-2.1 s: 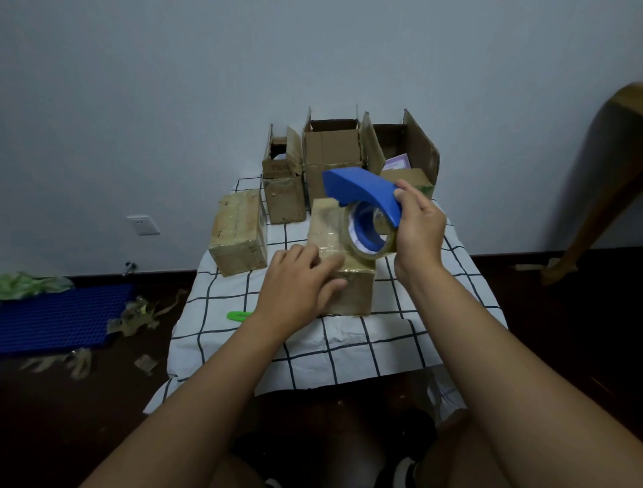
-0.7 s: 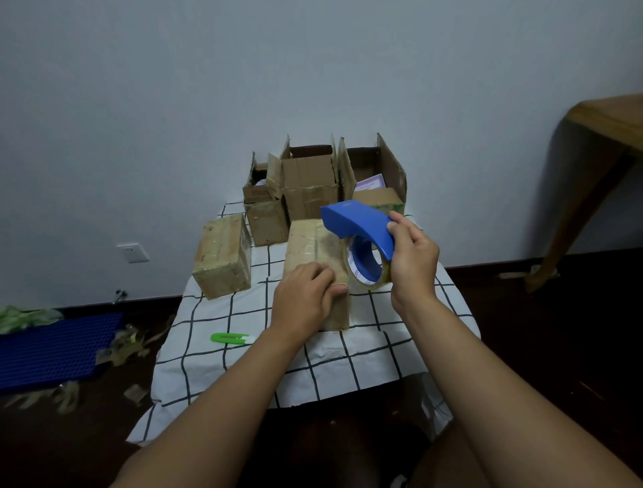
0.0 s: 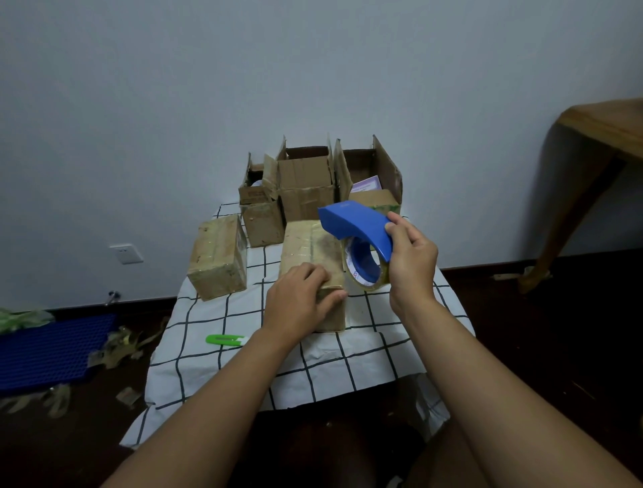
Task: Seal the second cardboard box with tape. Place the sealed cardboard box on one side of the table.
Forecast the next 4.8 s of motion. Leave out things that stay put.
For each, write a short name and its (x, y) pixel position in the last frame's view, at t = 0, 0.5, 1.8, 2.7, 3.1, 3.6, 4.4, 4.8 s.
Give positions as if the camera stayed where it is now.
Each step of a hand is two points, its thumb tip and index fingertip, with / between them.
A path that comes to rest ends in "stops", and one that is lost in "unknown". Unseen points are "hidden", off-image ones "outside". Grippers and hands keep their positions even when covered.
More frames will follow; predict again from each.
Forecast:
blue tape dispenser with tape roll: (363, 239) (365, 245) (271, 231) (228, 142) (242, 139) (246, 148) (266, 137) (288, 160)
small taped cardboard box: (312, 273) (312, 274) (184, 236) (169, 165) (205, 172) (225, 190) (226, 196) (226, 196)
left hand: (343, 290)/(323, 282) (332, 292)/(326, 274) (195, 296)/(173, 249) (178, 183)/(167, 153) (211, 180)/(205, 155) (230, 193)/(227, 171) (261, 200)/(260, 182) (260, 199)/(262, 199)
right hand: (391, 226)/(388, 214) (393, 231)/(391, 218) (302, 207)/(297, 192) (249, 122)/(243, 112) (261, 122)/(256, 113) (263, 132)/(260, 125) (288, 120)/(282, 113) (309, 143)/(305, 135)

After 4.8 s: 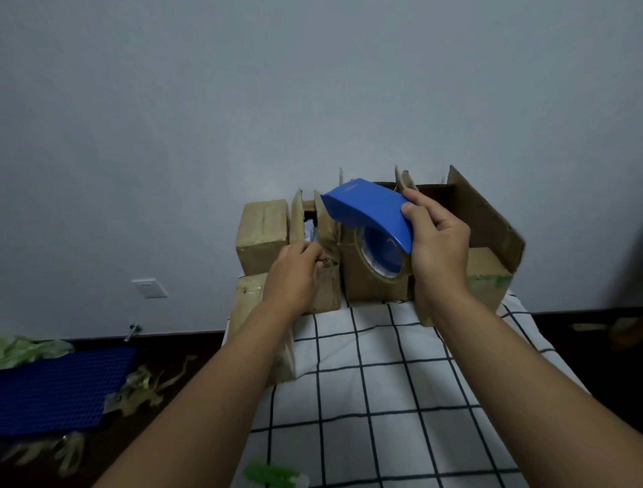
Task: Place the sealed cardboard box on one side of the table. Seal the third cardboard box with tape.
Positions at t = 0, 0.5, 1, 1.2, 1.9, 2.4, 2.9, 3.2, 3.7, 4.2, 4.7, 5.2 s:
blue tape dispenser with tape roll: (374, 223) (440, 291) (558, 434) (558, 439) (434, 383) (441, 372) (428, 380) (446, 378) (471, 378) (541, 381) outside (623, 375)
long cardboard box with white shipping label: (316, 261) (329, 328) (386, 472) (393, 476) (377, 467) (382, 469) (375, 457) (384, 458) (389, 442) (406, 431) (444, 426) (448, 418)
left hand: (320, 260)/(321, 260) (338, 317)/(342, 319) outside outside outside/(367, 463) outside/(428, 435) (387, 481)/(378, 443) outside/(420, 455) outside/(415, 419) (392, 471)/(438, 397) (510, 456)/(494, 379) (472, 438)/(456, 347)
right hand: (408, 201)/(404, 190) (492, 262)/(492, 247) outside (641, 400)/outside (489, 351)/(491, 337) (498, 341)/(501, 325) (476, 350)/(475, 332) (498, 359)/(489, 334) (528, 357)/(525, 338) (602, 360)/(612, 351) outside outside

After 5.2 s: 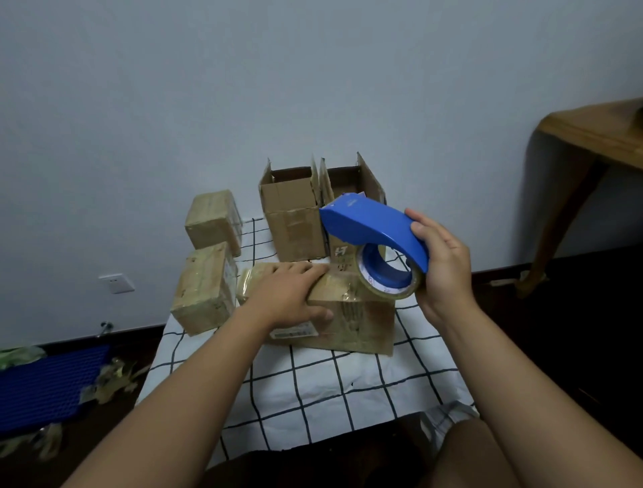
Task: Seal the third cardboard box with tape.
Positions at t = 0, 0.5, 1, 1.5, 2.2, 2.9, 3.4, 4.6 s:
blue tape dispenser with tape roll: (380, 241) (376, 242) (362, 236) (319, 261) (298, 277) (300, 278) (298, 279) (304, 288)
long cardboard box with white shipping label: (320, 306) (326, 303) (319, 308) (310, 336) (302, 336) stops
left hand: (332, 313)/(328, 263) (317, 317)/(308, 244) (312, 322)/(310, 260) (305, 348)/(302, 289) (231, 260)/(248, 278) (241, 292)/(247, 289) (223, 294)/(231, 294) (221, 315)/(226, 316)
right hand: (411, 227)/(407, 214) (409, 227)/(403, 213) (393, 219)/(385, 207) (344, 239)/(330, 229) (317, 253)/(301, 247) (320, 254)/(302, 247) (315, 250)/(297, 247) (311, 251)/(291, 255)

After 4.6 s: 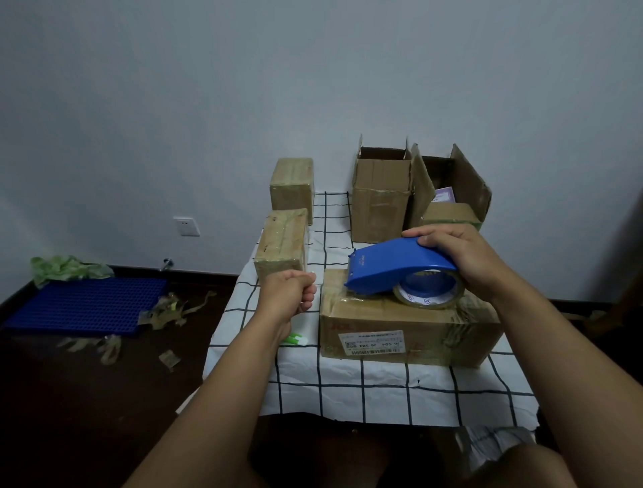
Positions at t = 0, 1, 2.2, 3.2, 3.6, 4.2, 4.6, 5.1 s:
blue tape dispenser with tape roll: (407, 271) (408, 274) (392, 268) (435, 272) (433, 273) (432, 275) (436, 276) (470, 277)
left hand: (311, 278)/(314, 279) (324, 296)/(315, 288) (359, 310)/(339, 259) (372, 308)/(343, 264) (380, 310)/(362, 269) (392, 318)/(372, 271) (393, 320)/(369, 273) (390, 320)/(370, 279)
right hand: (421, 235)/(402, 234) (421, 238)/(402, 237) (404, 235)/(387, 232) (441, 238)/(426, 237) (437, 238)/(422, 238) (439, 241)/(424, 242) (444, 243)/(429, 242) (479, 243)/(459, 243)

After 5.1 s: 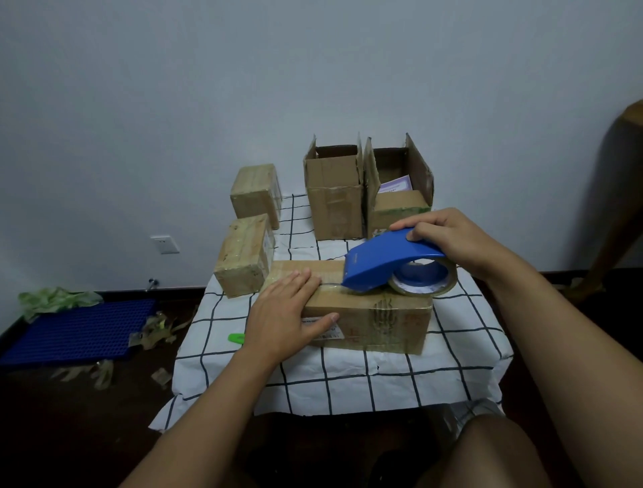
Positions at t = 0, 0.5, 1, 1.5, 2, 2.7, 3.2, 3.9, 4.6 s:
blue tape dispenser with tape roll: (402, 262) (401, 265) (400, 264) (426, 261) (455, 264) (457, 267) (488, 273) (512, 279) (518, 298)
long cardboard box with white shipping label: (347, 306) (345, 305) (344, 305) (346, 306) (346, 303) (346, 301) (347, 301) (358, 297) (358, 294)
left hand: (334, 311)/(317, 275) (362, 316)/(339, 269) (373, 316)/(339, 265) (372, 315)/(337, 273) (391, 316)/(361, 269) (430, 314)/(388, 259) (433, 308)/(390, 264) (439, 308)/(430, 271) (430, 306)/(429, 272)
right hand: (407, 228)/(388, 230) (401, 231)/(383, 234) (401, 230)/(383, 233) (428, 228)/(410, 230) (460, 232)/(443, 232) (470, 237)/(448, 235) (507, 247)/(483, 240) (532, 253)/(507, 245) (528, 269)/(507, 265)

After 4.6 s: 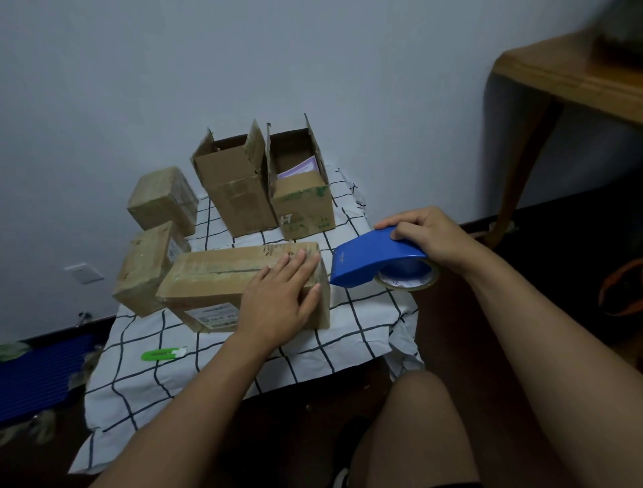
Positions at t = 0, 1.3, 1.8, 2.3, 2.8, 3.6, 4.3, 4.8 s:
blue tape dispenser with tape roll: (387, 259) (367, 245) (369, 238) (325, 236) (258, 245) (175, 240) (179, 234) (180, 282)
long cardboard box with white shipping label: (246, 287) (242, 288) (244, 282) (215, 296) (196, 295) (196, 303) (197, 299) (195, 306)
left hand: (318, 283)/(316, 250) (321, 269)/(319, 249) (319, 266)/(313, 242) (248, 311)/(254, 279) (213, 330)/(227, 303) (207, 331)/(202, 320) (213, 327)/(202, 321) (212, 330)/(182, 317)
right hand: (392, 230)/(372, 231) (373, 219)/(367, 211) (381, 212)/(373, 202) (335, 210)/(327, 198) (267, 225)/(261, 209) (188, 220)/(192, 206) (191, 211)/(195, 204) (198, 252)/(196, 243)

